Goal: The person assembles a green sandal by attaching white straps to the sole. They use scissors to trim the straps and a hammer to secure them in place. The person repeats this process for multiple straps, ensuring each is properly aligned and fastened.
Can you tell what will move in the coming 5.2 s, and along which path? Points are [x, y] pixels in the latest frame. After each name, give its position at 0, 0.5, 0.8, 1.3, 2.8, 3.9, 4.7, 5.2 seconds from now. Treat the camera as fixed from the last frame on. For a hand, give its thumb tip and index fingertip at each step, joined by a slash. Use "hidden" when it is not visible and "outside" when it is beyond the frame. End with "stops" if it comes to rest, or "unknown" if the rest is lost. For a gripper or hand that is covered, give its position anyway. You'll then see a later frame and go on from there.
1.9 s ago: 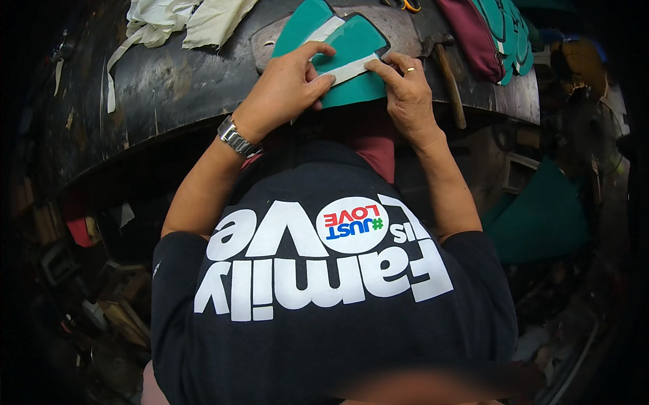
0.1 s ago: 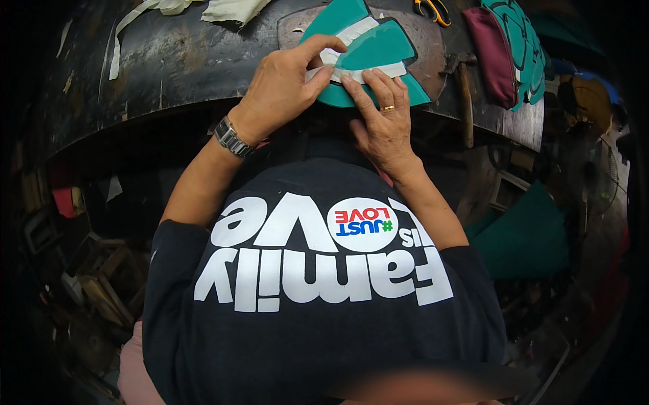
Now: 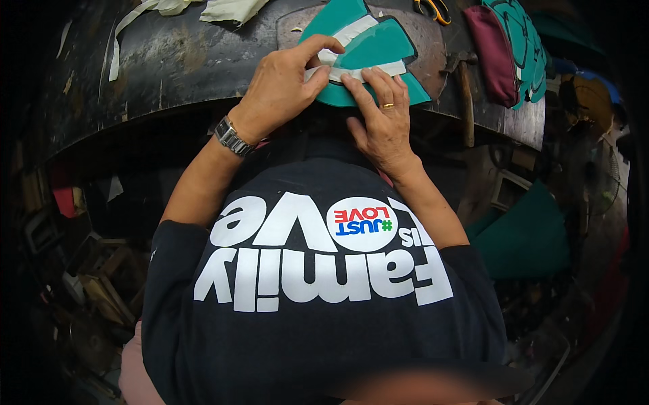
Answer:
white fabric strip: [343, 74] [337, 74] [339, 74] [340, 75] [310, 72] [315, 69] [308, 71] [300, 58]
orange and black scissors: [432, 8] [432, 8] [432, 8] [432, 8] [375, 142] [361, 128] [431, 37] outside
left hand: [327, 70]/[338, 46] [325, 67]/[335, 44] [321, 68]/[330, 43] [318, 71]/[330, 48] [319, 56]/[328, 42] [321, 53]/[328, 43] [324, 73]/[329, 57] [324, 84]/[330, 63]
right hand: [357, 118]/[344, 78] [345, 119]/[339, 75] [343, 118]/[329, 71] [387, 101]/[392, 71] [414, 161]/[370, 137] [399, 139]/[363, 139] [435, 55]/[433, 34] [448, 13]/outside

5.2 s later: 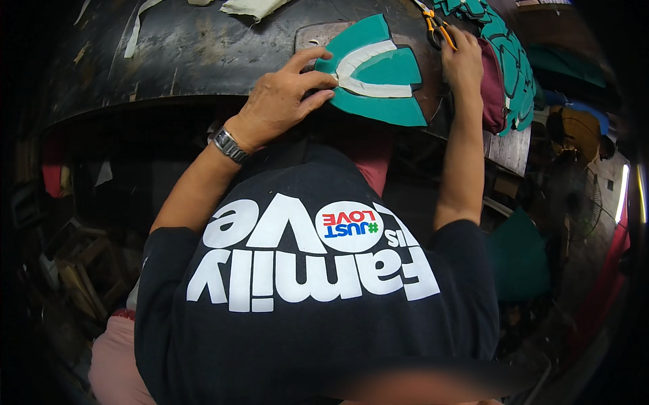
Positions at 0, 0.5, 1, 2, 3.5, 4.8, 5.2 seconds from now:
green shoe upper piece: [373, 71] [377, 70] [378, 66] [376, 75] [375, 74] [377, 79] [372, 87]
white fabric strip: [308, 69] [317, 75] [319, 75] [320, 80] [323, 78] [319, 80] [312, 78]
wooden-handled hammer: [443, 106] [460, 94] [381, 93] [419, 80] [397, 77] [468, 122] [468, 122]
left hand: [327, 96]/[335, 77] [327, 87]/[332, 60] [330, 88]/[333, 60] [330, 96]/[331, 68] [339, 97]/[335, 73] [332, 101]/[331, 76] [328, 98]/[329, 73]
right hand: [447, 42]/[451, 25] [455, 101]/[464, 84] [384, 105]/[386, 75] [406, 96]/[413, 77] [387, 92]/[398, 72] [384, 84]/[416, 61] [396, 81]/[415, 72]

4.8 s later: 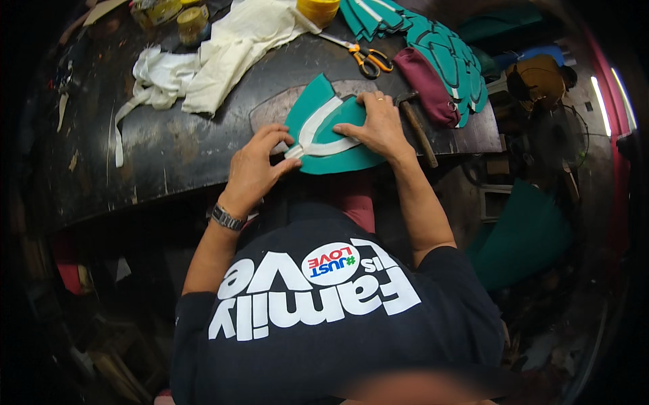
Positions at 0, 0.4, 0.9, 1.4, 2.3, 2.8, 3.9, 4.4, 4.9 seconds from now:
green shoe upper piece: [333, 127] [331, 136] [408, 15] [377, 8] hidden hidden hidden hidden hidden
green shoe upper piece: hidden hidden hidden [447, 66] [354, 80] [313, 118] [313, 118] [296, 119] [296, 119]
white fabric strip: [279, 150] [273, 150] [245, 175] [242, 177] [247, 162] [275, 155] [341, 148] stops
left hand: [296, 164]/[288, 143] [292, 163]/[285, 142] [250, 115]/[256, 113] [245, 119]/[254, 119] [216, 128]/[251, 111] [249, 133]/[278, 104] [316, 188]/[326, 179] [327, 184]/[320, 144] [316, 169]/[314, 159]
right hand: [337, 130]/[357, 98] [347, 123]/[361, 107] [446, 19]/[446, 15] [442, 73]/[467, 73] [391, 82]/[395, 59] [286, 152]/[282, 143] [390, 99]/[381, 97] [375, 110]/[371, 101] [371, 113]/[368, 102]

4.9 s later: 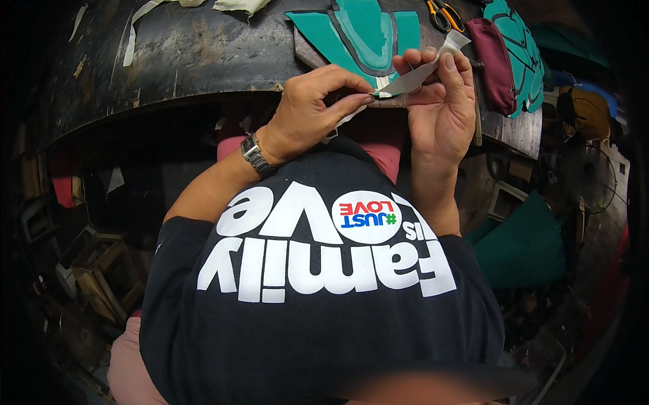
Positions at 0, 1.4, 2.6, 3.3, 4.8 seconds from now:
green shoe upper piece: [361, 38] [370, 41] [368, 36] [371, 40] [378, 42]
white fabric strip: [406, 82] [405, 82] [372, 62] [376, 58] [407, 67]
left hand: [365, 101]/[366, 89] [333, 74]/[339, 57] [345, 87]/[351, 50] [346, 91]/[350, 49] [390, 106]/[402, 67]
right hand: [452, 63]/[451, 51] [397, 64]/[398, 65] [356, 45]/[360, 46] [393, 62]/[396, 57] [419, 69]/[427, 70]

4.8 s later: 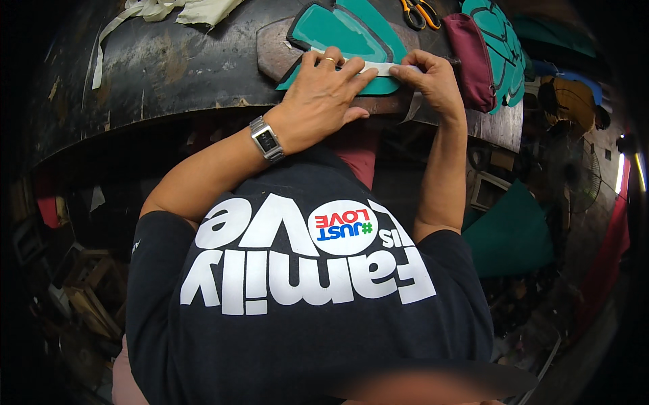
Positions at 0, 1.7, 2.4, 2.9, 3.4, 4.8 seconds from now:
green shoe upper piece: [347, 46] [364, 53] [364, 65] [357, 66] [360, 66] [355, 60]
white fabric strip: [379, 69] [332, 77] [314, 65] [309, 76] [314, 79] [312, 86]
orange and black scissors: [415, 9] [415, 9] [415, 9] outside [361, 133] [355, 133]
left hand: [362, 111]/[373, 70] [317, 58]/[332, 41] [321, 65]/[347, 28] [296, 96]/[312, 57] [308, 97]/[317, 71] [308, 98]/[319, 69]
right hand: [392, 70]/[401, 71] [323, 105]/[325, 111] [413, 45]/[415, 39] [420, 11]/outside [369, 166]/[352, 135] [392, 135]/[341, 138]

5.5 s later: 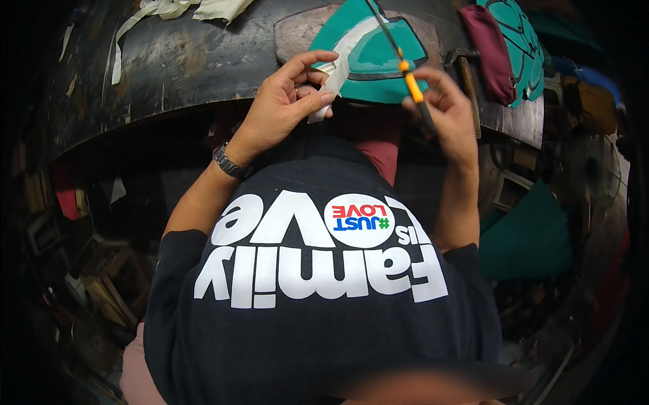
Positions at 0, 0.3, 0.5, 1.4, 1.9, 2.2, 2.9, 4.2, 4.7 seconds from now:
white fabric strip: [328, 89] [337, 74] [343, 79] [344, 89] [313, 92] [307, 79] [281, 85] [407, 69] [403, 63]
orange and black scissors: [410, 77] [406, 33] [406, 35] [407, 32] [401, 63] [367, 115] [352, 107] [446, 20] [446, 20]
left hand: [330, 96]/[333, 58] [332, 91]/[336, 61] [333, 90]/[340, 76] [341, 91]/[343, 86] [325, 80]/[327, 77] [313, 71]/[316, 74] [286, 73]/[293, 70] [406, 68]/[411, 35] [404, 65]/[405, 31]
right hand: [407, 98]/[411, 77] [406, 51]/[412, 37] [346, 108]/[353, 94] [410, 57]/[423, 53] [408, 96]/[407, 83] [363, 156]/[381, 131] [366, 135]/[376, 120] [421, 72]/[425, 64] [416, 75]/[412, 64]

